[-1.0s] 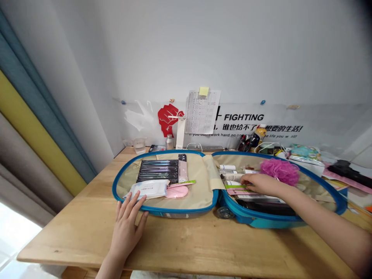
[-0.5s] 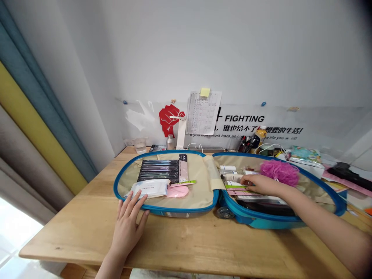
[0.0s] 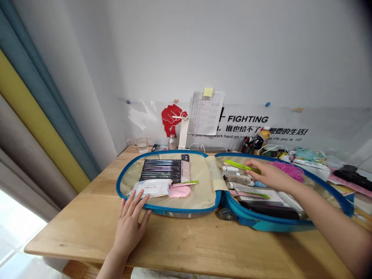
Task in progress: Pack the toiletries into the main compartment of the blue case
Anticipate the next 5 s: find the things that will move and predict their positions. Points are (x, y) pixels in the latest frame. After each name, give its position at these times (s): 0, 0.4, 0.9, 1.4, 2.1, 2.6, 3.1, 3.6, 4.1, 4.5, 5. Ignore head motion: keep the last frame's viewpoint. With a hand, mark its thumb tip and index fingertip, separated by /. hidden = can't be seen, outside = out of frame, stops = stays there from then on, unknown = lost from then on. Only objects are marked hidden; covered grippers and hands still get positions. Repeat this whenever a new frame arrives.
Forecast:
slim green packet: (241, 167) (190, 182) (178, 186) stops
thin pink stick: (249, 195) (249, 195) (249, 195) (249, 195) (249, 195) (245, 181) (187, 188) (180, 192) (182, 189) stops
right hand: (245, 171)/(241, 169) (205, 178)/(192, 178) (192, 190)/(179, 188) (200, 179)/(187, 174) (252, 195)/(248, 193) (245, 181)/(248, 182) (197, 186)/(193, 186) (187, 192)/(181, 193) (224, 159)/(221, 161) (244, 172)/(245, 173) (242, 184)/(240, 178)

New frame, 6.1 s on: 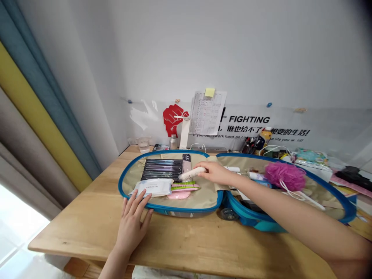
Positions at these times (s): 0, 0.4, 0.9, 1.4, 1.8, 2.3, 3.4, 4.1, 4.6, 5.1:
slim cream bottle: (192, 173) (165, 172) (163, 176) stops
pink bath pouf: (285, 175) (285, 175) (285, 175) (280, 177) (276, 164) (153, 151) (136, 172) stops
small clear bottle: hidden hidden hidden hidden hidden hidden (233, 175) (233, 165) (182, 181) (187, 175)
right hand: (198, 173)/(193, 169) (167, 171)/(169, 168) (166, 177)/(166, 172) (251, 161)/(257, 155) (266, 160)/(271, 155) (155, 152)/(159, 142) (236, 170)/(236, 169) (234, 167)/(234, 165) (185, 184)/(187, 180) (185, 167)/(187, 165)

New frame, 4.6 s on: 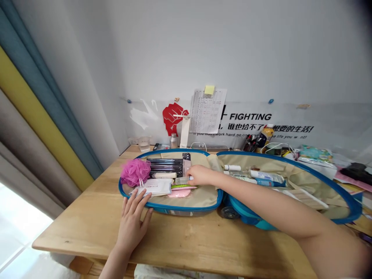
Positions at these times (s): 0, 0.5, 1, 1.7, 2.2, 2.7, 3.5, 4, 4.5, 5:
small clear bottle: (182, 180) (187, 174) stops
small white bottle: (233, 167) (233, 167) (231, 168) (209, 161) (182, 184) (179, 184) stops
plain white tube: (235, 183) (235, 183) (235, 183) (235, 183) (235, 183) (235, 183) (236, 182) (193, 181) (176, 191) (184, 190)
right hand: (185, 183)/(187, 179) (185, 166)/(187, 164) (230, 169)/(230, 166) (213, 164)/(210, 160) (186, 186)/(183, 182) (214, 158)/(215, 160) (238, 187)/(237, 183) (193, 184)/(189, 178) (177, 193)/(177, 191) (229, 158)/(227, 159)

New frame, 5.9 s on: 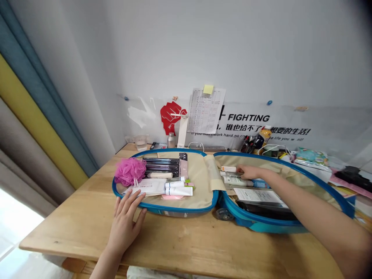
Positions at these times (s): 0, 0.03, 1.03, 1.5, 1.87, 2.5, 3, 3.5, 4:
silver tube: (231, 174) (232, 174) (216, 144) (159, 166) stops
white tube with green print: (237, 181) (237, 181) (237, 181) (237, 181) (237, 181) (237, 181) (231, 179) (238, 159) (153, 178)
right hand: (236, 177)/(236, 174) (235, 177)/(235, 174) (224, 147)/(220, 148) (165, 167)/(166, 163) (165, 169)/(165, 165) (232, 165)/(233, 164) (233, 179)/(233, 178) (241, 154)/(235, 156) (159, 183)/(156, 172)

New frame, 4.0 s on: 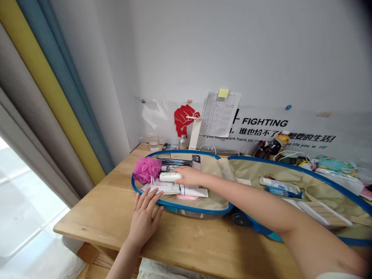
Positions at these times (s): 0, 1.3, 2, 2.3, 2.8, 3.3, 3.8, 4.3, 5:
white tube with blue label: (279, 185) (273, 183) (270, 179) (233, 162) (173, 170) stops
blue tube: (281, 192) (281, 192) (281, 192) (281, 192) (281, 192) (281, 192) (281, 192) (269, 187) (199, 170)
right hand: (175, 183)/(171, 172) (268, 172)/(268, 170) (266, 177)/(267, 179) (230, 157)/(225, 156) (170, 170)/(170, 165) (183, 162)/(178, 157) (259, 183)/(260, 183) (264, 189)/(264, 186) (199, 165)/(194, 169)

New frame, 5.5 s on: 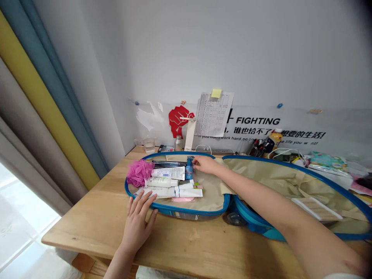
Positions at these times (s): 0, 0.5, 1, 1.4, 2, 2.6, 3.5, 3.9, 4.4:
white carton: (272, 202) (272, 202) (264, 201) (249, 168) (162, 159) stops
black cylindrical bottle: (282, 218) (282, 218) (282, 218) (282, 218) (282, 218) (282, 218) (283, 188) (170, 189) (153, 190)
left hand: (153, 208)/(156, 195) (153, 209)/(156, 195) (153, 208)/(156, 195) (153, 208)/(156, 195) (153, 208)/(156, 195) (152, 209)/(155, 196) (153, 207)/(156, 194) (154, 208)/(145, 191) (153, 204)/(152, 187)
right hand: (192, 168)/(192, 163) (234, 158)/(229, 158) (281, 210)/(261, 199) (262, 177)/(250, 164) (167, 160)/(168, 154) (207, 160)/(203, 157) (283, 195)/(270, 183) (178, 195)/(177, 180) (158, 192)/(156, 182)

